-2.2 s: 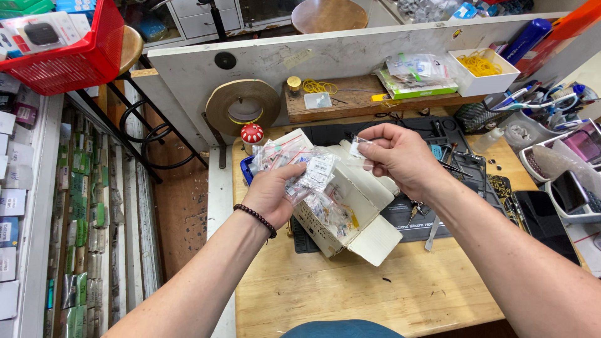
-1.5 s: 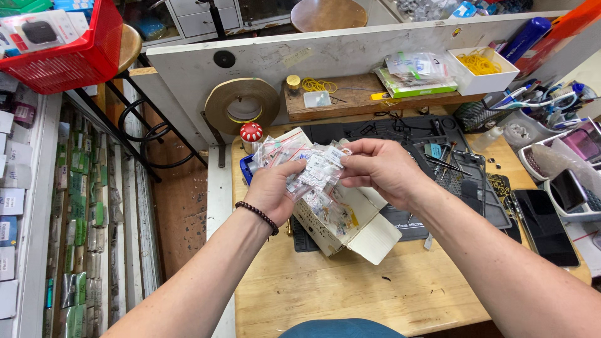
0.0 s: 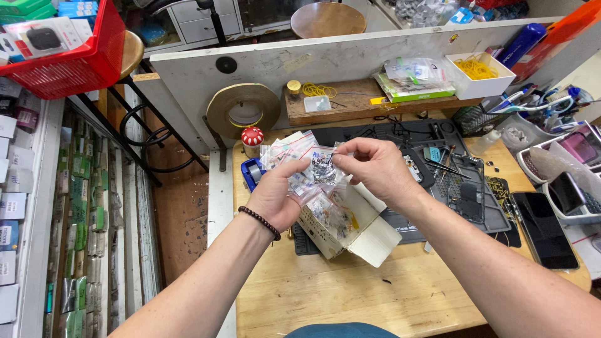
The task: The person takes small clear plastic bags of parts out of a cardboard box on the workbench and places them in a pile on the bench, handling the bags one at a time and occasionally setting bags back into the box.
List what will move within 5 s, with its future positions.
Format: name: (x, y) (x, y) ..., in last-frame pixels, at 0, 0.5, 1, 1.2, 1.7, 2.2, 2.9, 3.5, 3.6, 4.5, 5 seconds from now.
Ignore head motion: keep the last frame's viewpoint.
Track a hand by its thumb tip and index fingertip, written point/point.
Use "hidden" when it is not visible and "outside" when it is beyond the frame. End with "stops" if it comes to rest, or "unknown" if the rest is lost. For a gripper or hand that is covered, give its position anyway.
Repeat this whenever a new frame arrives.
small clear bag of dark metal parts: (322, 165) (328, 159) (330, 156) (336, 156) (364, 147) (331, 161) (299, 167) (299, 166) (297, 165) hidden hidden
small clear zip bag with white label: hidden hidden hidden hidden hidden hidden hidden (322, 193) (324, 185) (330, 157) (334, 148)
left hand: (305, 160)/(312, 150) (304, 161)/(313, 150) (303, 163)/(312, 151) (303, 162)/(311, 152) (304, 164)/(311, 152) (304, 156)/(315, 148) (292, 156)/(295, 146) (290, 157)/(292, 148) (290, 157)/(293, 147) (310, 158)/(319, 145) (310, 162)/(315, 147)
right hand: (335, 159)/(333, 160) (344, 152)/(340, 150) (347, 150)/(341, 148) (350, 148)/(346, 150) (373, 141)/(366, 133) (331, 159)/(331, 145) (326, 198)/(321, 188) (336, 200)/(326, 189) (334, 196)/(329, 184) (338, 164)/(336, 151) (349, 148)/(340, 144)

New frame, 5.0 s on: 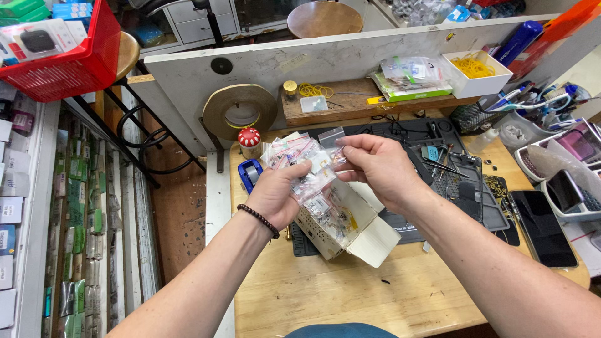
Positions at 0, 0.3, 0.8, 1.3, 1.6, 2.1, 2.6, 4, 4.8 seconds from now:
bunch of small clear parts bags: (299, 165) (296, 166) (279, 164) (278, 164) (281, 163) (281, 166) (281, 165) (280, 164) (305, 169)
small clear zip bag with white label: (332, 147) (326, 149) (295, 170) hidden hidden hidden hidden hidden hidden
small clear bag with barcode label: hidden hidden hidden (317, 189) (320, 177) (325, 187) (335, 161) (331, 166) (307, 160)
left hand: (307, 162)/(313, 147) (304, 162)/(312, 150) (287, 156)/(290, 147) (283, 158)/(289, 150) (285, 157)/(290, 148) (283, 158)/(290, 151) (285, 157)/(289, 151) (286, 157)/(292, 150) (315, 166)/(323, 155)
right hand: (346, 148)/(337, 144) (337, 150)/(337, 148) (319, 198)/(317, 188) (320, 199)/(320, 194) (329, 177)/(331, 188) (334, 190)/(330, 173) (340, 173)/(340, 172) (342, 161)/(332, 158) (317, 159)/(314, 147)

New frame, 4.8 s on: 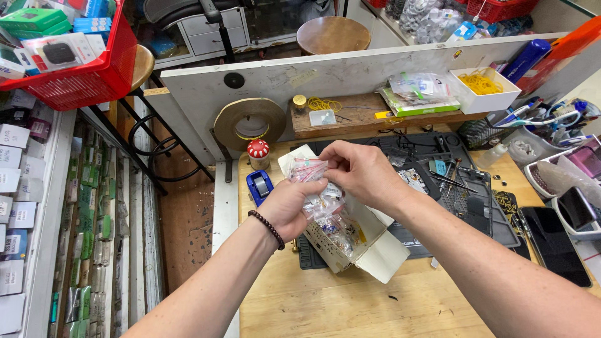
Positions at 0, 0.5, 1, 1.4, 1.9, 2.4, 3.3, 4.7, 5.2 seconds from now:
bunch of small clear parts bags: (314, 182) (316, 186) (316, 187) (311, 186) (293, 179) (293, 177) (290, 178) (298, 178) (310, 182)
small clear bag with blue writing: hidden hidden hidden hidden hidden (322, 209) (327, 203) (333, 180) (328, 182)
left hand: (324, 179)/(331, 169) (322, 174)/(334, 168) (325, 177)/(335, 169) (317, 178)/(328, 169) (295, 168)/(301, 163) (294, 169)/(300, 164) (293, 169)/(302, 164) (302, 171)/(310, 162) (315, 175)/(326, 165)
right hand: (326, 172)/(323, 161) (325, 174)/(320, 162) (325, 171)/(319, 158) (328, 166)/(327, 152) (334, 241)/(323, 222) (329, 233)/(331, 225) (339, 202)/(337, 202) (348, 182)/(340, 177) (340, 178)/(340, 175)

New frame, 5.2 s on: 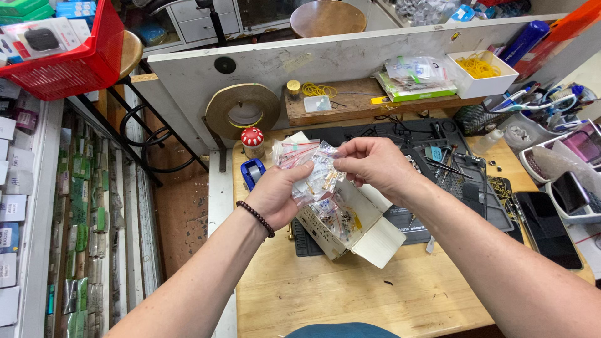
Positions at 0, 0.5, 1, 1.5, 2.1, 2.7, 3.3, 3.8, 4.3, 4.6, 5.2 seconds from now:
bunch of small clear parts bags: (305, 169) (305, 171) (297, 170) (311, 172) (305, 167) (305, 168) (309, 170) (305, 169) (308, 169) (287, 166) (285, 171)
small clear bag with blue writing: (323, 169) (323, 171) (340, 161) (333, 166) (332, 164) (329, 166) (325, 168) (327, 162) (321, 170) (298, 169) (297, 174)
left hand: (310, 162)/(321, 151) (314, 164)/(320, 152) (305, 166)/(312, 157) (320, 168)/(325, 156) (315, 165)/(320, 153) (315, 164)/(321, 151) (316, 166)/(325, 151) (311, 164)/(319, 150) (317, 159)/(326, 152) (297, 161)/(298, 150) (292, 166)/(295, 158)
right hand: (335, 165)/(335, 162) (332, 163)/(328, 159) (352, 158)/(339, 142) (343, 163)/(337, 132) (350, 153)/(345, 141) (344, 157)/(338, 146) (333, 162)/(329, 138) (342, 158)/(339, 140) (327, 161)/(325, 151) (331, 175)/(328, 172) (332, 231)/(328, 222)

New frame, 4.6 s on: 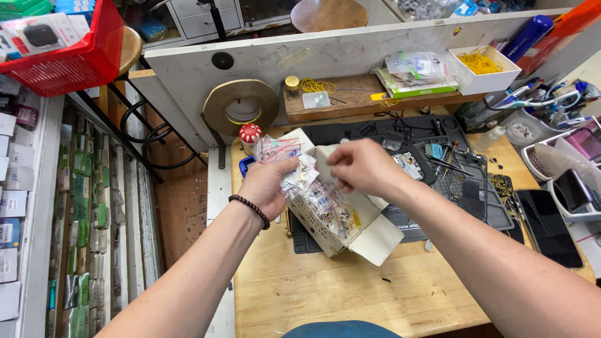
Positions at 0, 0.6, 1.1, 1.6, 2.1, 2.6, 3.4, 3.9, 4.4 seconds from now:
bunch of small clear parts bags: (286, 162) (284, 168) (286, 165) (280, 156) (290, 156) (320, 166) (295, 161) (266, 163) (281, 165)
small clear bag with black writing: hidden hidden hidden (334, 163) (339, 152) (335, 168) (310, 165) hidden hidden
small clear bag with white sticker: hidden hidden hidden hidden hidden hidden hidden (322, 172) (297, 167)
left hand: (296, 158)/(298, 147) (291, 163)/(294, 155) (291, 160)/(295, 153) (284, 148)/(296, 139) (299, 153)/(309, 143) (331, 159)/(339, 149) (301, 154)/(306, 147) (274, 158)/(277, 149) (293, 156)/(297, 148)
right hand: (331, 172)/(327, 168) (332, 227)/(328, 219) (335, 224)/(330, 211) (339, 165)/(343, 165) (351, 154)/(347, 150) (341, 161)/(344, 156) (332, 216)/(329, 207) (334, 167)/(328, 168) (307, 158)/(304, 149)

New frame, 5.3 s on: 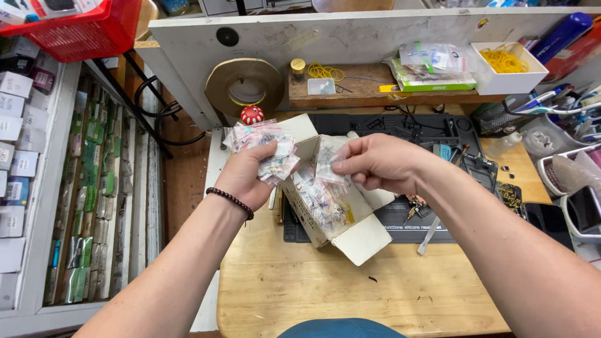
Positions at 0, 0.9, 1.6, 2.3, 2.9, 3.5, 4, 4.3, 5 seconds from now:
bunch of small clear parts bags: (264, 148) (302, 145) (296, 144) (294, 157) (303, 154) (309, 156) (309, 156) (312, 155) (279, 139)
small translucent parts bag: (332, 159) (364, 129) (364, 121) (372, 94) (358, 125) (349, 121) (353, 120) (336, 146) (298, 124)
left hand: (274, 142)/(281, 132) (313, 140)/(323, 133) (306, 140)/(318, 131) (302, 149)/(314, 144) (310, 145)/(324, 134) (314, 148)/(332, 140) (321, 152)/(332, 142) (323, 153)/(330, 141) (287, 137)/(292, 129)
right hand: (335, 169)/(337, 167) (365, 138)/(362, 139) (370, 132)/(367, 126) (352, 121)/(354, 119) (363, 140)/(360, 134) (355, 142)/(349, 133) (354, 141)/(347, 119) (349, 135)/(340, 125) (328, 153)/(327, 145)

